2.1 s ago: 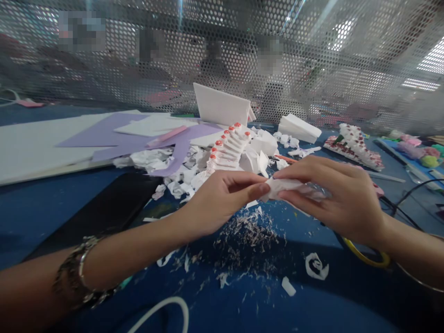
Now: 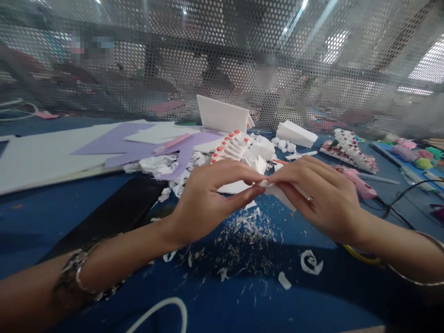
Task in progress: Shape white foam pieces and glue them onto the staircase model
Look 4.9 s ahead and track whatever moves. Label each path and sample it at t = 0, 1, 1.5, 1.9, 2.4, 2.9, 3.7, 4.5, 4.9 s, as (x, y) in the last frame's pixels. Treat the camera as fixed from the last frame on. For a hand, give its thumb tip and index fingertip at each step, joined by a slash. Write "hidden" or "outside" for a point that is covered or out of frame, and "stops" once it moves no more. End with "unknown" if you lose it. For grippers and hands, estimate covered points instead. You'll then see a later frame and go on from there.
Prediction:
thin white foam piece: (276, 191) (261, 239) (265, 252) (263, 245) (261, 246) (263, 243) (267, 254) stops
left hand: (264, 192)/(269, 189) (256, 238)/(259, 243) (260, 245)/(262, 248) (260, 243)/(262, 249) (261, 244)/(264, 251) (262, 245)/(266, 248) (263, 249)/(268, 253) (263, 250)/(268, 252) (264, 252)/(267, 241)
right hand: (282, 186)/(270, 184) (276, 249)/(264, 241) (273, 254)/(261, 253) (279, 257)/(265, 248) (275, 252)/(266, 243) (279, 256)/(268, 243) (276, 259)/(268, 256) (281, 259)/(272, 252) (274, 255)/(272, 253)

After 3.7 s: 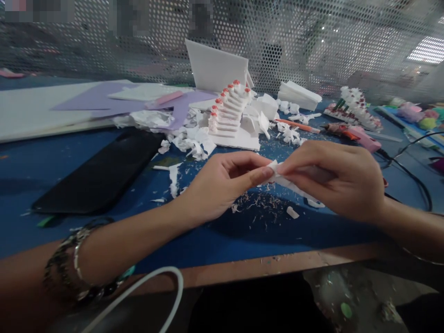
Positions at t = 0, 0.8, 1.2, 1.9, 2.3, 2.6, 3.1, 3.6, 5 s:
thin white foam piece: (279, 174) (277, 171) (278, 174) (280, 175) (280, 174) (280, 174) (281, 177) (280, 181) (272, 166)
left hand: (274, 172)/(279, 177) (275, 172)/(279, 176) (276, 171)/(277, 167) (277, 175)/(277, 175) (279, 176)/(283, 175) (279, 182)/(283, 178) (270, 180)/(280, 171) (274, 187)/(277, 178) (273, 169)/(264, 171)
right hand: (288, 175)/(281, 172) (293, 177)/(285, 170) (286, 173)/(284, 173) (280, 178)/(284, 176) (282, 173)/(287, 178) (280, 177)/(286, 180) (285, 173)/(288, 175) (288, 176)/(291, 183) (293, 178)/(277, 167)

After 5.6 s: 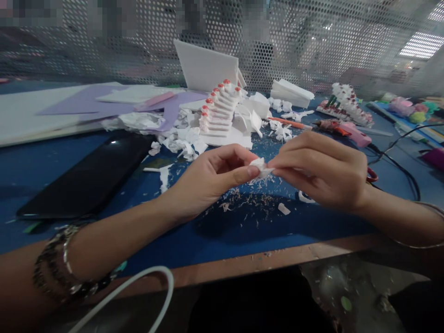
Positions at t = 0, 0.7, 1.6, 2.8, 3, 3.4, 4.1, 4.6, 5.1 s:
thin white foam piece: (262, 168) (264, 171) (264, 173) (258, 164) (268, 170) (270, 177) (260, 170) (275, 191) (267, 181)
left hand: (261, 171)/(256, 170) (261, 170)/(264, 168) (260, 171)/(265, 165) (261, 166)/(265, 163) (262, 170)/(263, 165) (259, 171)/(262, 167) (263, 176)/(262, 170) (259, 182)/(269, 183) (258, 174)/(260, 168)
right hand: (279, 174)/(270, 169) (268, 171)/(275, 173) (269, 173)/(274, 177) (277, 180)/(261, 171) (272, 162)/(267, 164) (266, 167)/(265, 164) (272, 175)/(264, 176) (267, 171)/(270, 177) (270, 184)/(263, 176)

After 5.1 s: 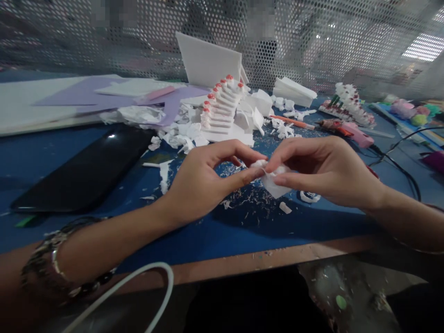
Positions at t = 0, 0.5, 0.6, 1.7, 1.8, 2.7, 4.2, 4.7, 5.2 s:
thin white foam piece: (271, 179) (272, 181) (271, 179) (263, 166) (263, 166) (266, 167) (263, 167) (263, 168) (264, 171)
right hand: (274, 182)/(267, 174) (269, 173)/(267, 175) (272, 174)/(266, 174) (283, 185)/(265, 178) (284, 185)/(265, 178) (277, 177)/(266, 168) (287, 172)/(271, 167) (280, 173)/(269, 170) (286, 176)/(273, 173)

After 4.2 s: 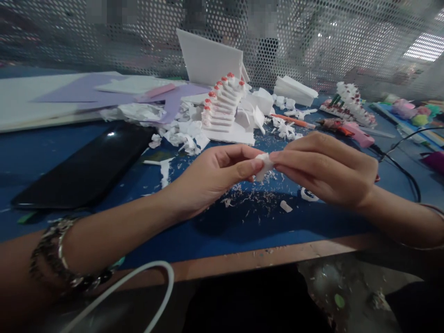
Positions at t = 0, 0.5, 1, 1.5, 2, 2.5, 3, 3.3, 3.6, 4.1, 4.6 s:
left hand: (266, 163)/(268, 168) (265, 161)/(268, 164) (267, 167)/(269, 168) (270, 168)/(278, 161) (269, 166)/(272, 161) (275, 169)/(282, 163) (266, 163)/(272, 145) (266, 164)/(272, 164) (266, 167)/(281, 162) (265, 166)/(275, 159) (269, 166)/(267, 174)
right hand: (288, 171)/(272, 165) (281, 171)/(270, 168) (287, 174)/(274, 171) (277, 165)/(281, 169) (271, 167)/(282, 170) (269, 166)/(280, 168) (276, 164)/(277, 166) (273, 169)/(279, 169) (272, 175)/(283, 175) (275, 173)/(277, 172) (274, 173)/(276, 171)

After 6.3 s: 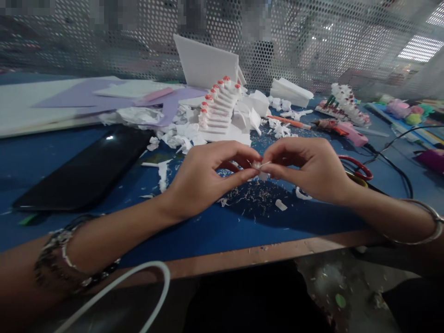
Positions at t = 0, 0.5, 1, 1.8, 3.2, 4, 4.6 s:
thin white foam piece: (260, 169) (265, 177) (256, 161) (238, 146) (240, 152) (248, 157) (256, 164)
pink hot glue gun: (349, 133) (349, 133) (324, 116) (298, 99) (285, 115) (348, 129) (348, 129)
left hand: (258, 172)/(261, 165) (260, 178)/(265, 173) (245, 165)/(256, 159) (231, 154)/(234, 146) (231, 154)/(232, 153) (241, 162)/(241, 162) (248, 169)/(249, 171)
right hand: (262, 172)/(264, 169) (287, 134)/(291, 138) unknown

